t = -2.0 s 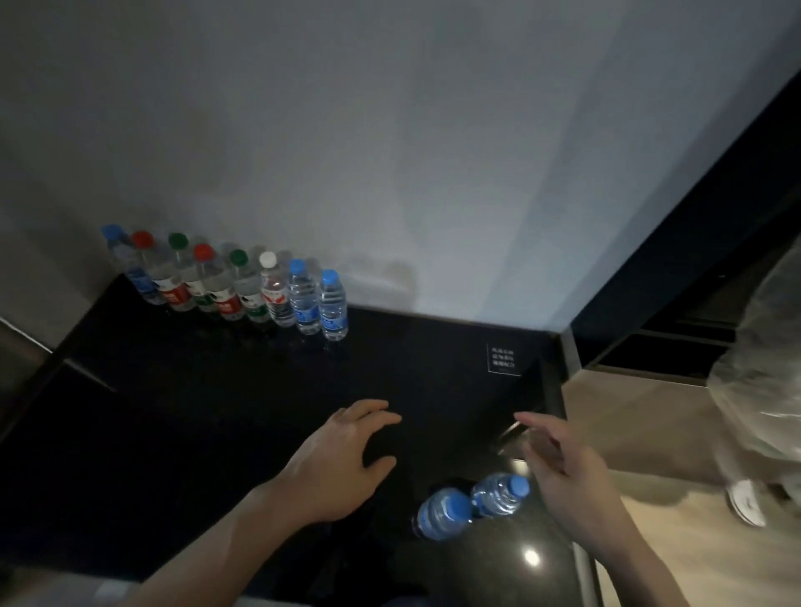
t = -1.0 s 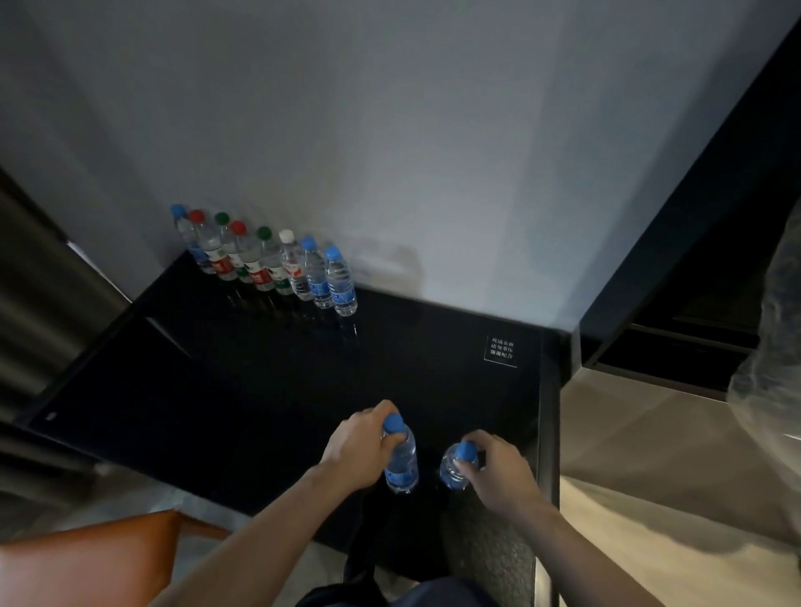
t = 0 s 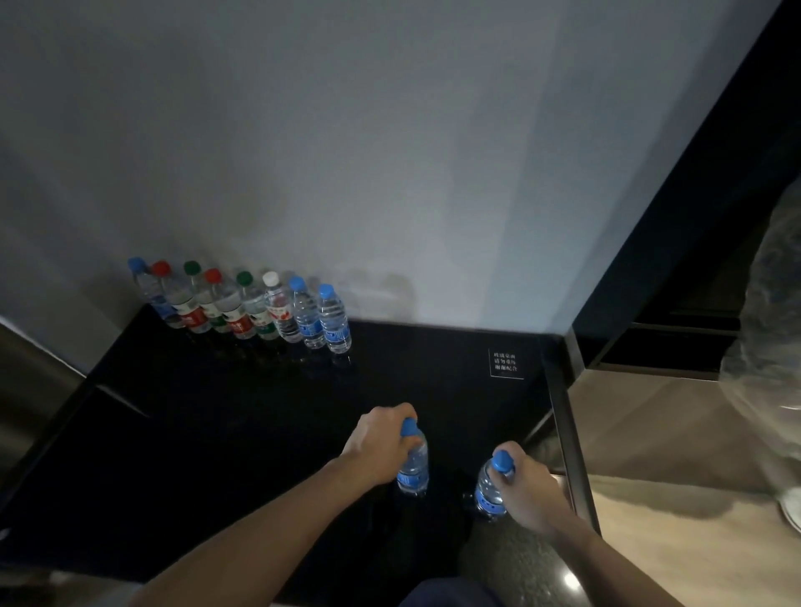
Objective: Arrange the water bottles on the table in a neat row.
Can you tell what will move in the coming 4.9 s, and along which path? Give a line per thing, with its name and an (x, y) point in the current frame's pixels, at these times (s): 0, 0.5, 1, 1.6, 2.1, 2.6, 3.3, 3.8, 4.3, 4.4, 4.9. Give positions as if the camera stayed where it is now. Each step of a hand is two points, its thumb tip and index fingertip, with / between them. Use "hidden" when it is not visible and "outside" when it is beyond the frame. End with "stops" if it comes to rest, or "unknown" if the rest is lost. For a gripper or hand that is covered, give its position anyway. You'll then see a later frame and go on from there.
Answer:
blue-capped water bottle: (412, 461) (379, 378) (370, 350) (362, 326) (361, 326) (359, 324) (389, 322) (393, 321) (390, 323) (391, 323) (387, 328)
blue-capped water bottle: (493, 486) (487, 478) (485, 474) (482, 474) (448, 431) (423, 382) (432, 337) (417, 335) stops
left hand: (420, 436)/(417, 424) (381, 358)/(385, 349) (365, 328)/(376, 322) (350, 306)/(360, 301) (344, 298)/(360, 286) (341, 295)/(357, 286) (382, 290)/(394, 281) (394, 285)/(401, 277) (391, 293)/(395, 278) (390, 296)/(394, 273) (344, 311)/(352, 282)
right hand: (492, 467)/(493, 462) (481, 450)/(481, 446) (471, 443)/(473, 433) (468, 442)/(469, 431) (453, 413)/(454, 405) (419, 357)/(419, 350) (433, 311)/(432, 305) (421, 307)/(418, 300) (419, 309)/(416, 301) (417, 310)/(414, 303) (418, 299)/(413, 278)

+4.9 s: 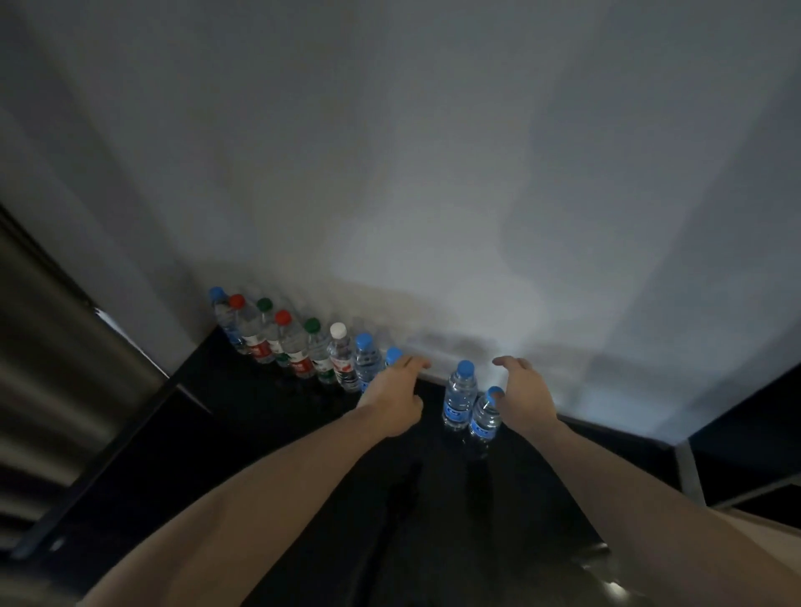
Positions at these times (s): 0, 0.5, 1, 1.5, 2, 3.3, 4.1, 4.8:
blue-capped water bottle: (393, 364) (393, 364) (396, 377) (411, 379) (386, 357) stops
blue-capped water bottle: (368, 363) (368, 363) (370, 371) (388, 377) (371, 351) stops
white-capped water bottle: (343, 358) (343, 358) (343, 358) (343, 358) (343, 358) (304, 337) (181, 265) (181, 265)
green-capped water bottle: (274, 332) (274, 332) (274, 332) (274, 332) (274, 332) (274, 332) (271, 337) (280, 355)
left hand: (412, 395)/(426, 360) (346, 352)/(365, 325) (372, 349)/(382, 336) (394, 357)/(403, 345) (331, 321)/(345, 304) (323, 348)/(333, 329) (254, 321)/(268, 304) (275, 338)/(286, 326)
right hand: (499, 391)/(495, 361) (401, 359)/(398, 333) (411, 351)/(409, 346) (428, 356)/(428, 353) (373, 332)/(377, 313) (347, 342)/(356, 332) (266, 327)/(273, 317) (294, 329)/(296, 327)

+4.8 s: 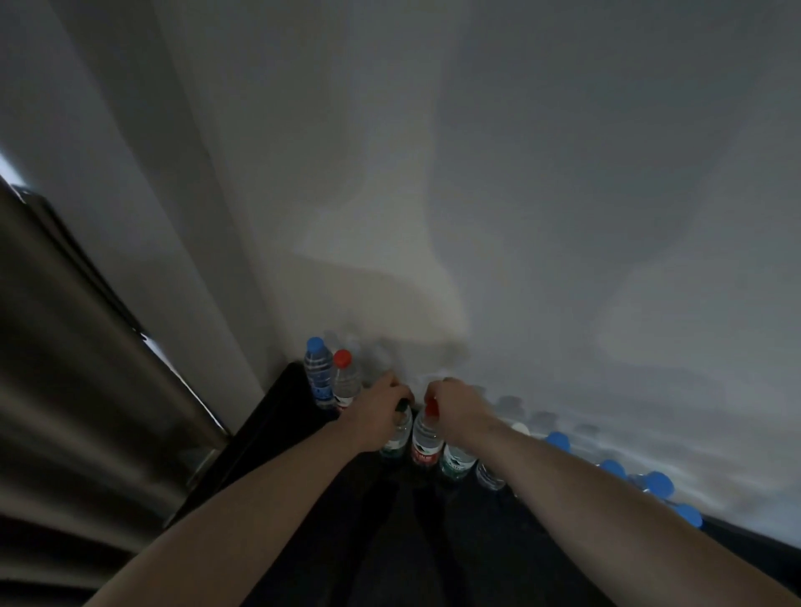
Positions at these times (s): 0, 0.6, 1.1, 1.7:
red-capped water bottle: (347, 382) (347, 382) (348, 393) (359, 416)
blue-capped water bottle: (320, 374) (321, 379) (321, 384) (332, 411)
left hand: (400, 415)/(412, 400) (326, 365)/(331, 339) (309, 382)/(313, 360) (321, 399)/(333, 378)
right hand: (433, 411)/(430, 405) (377, 383)/(378, 348) (345, 377)/(345, 362) (359, 390)/(354, 381)

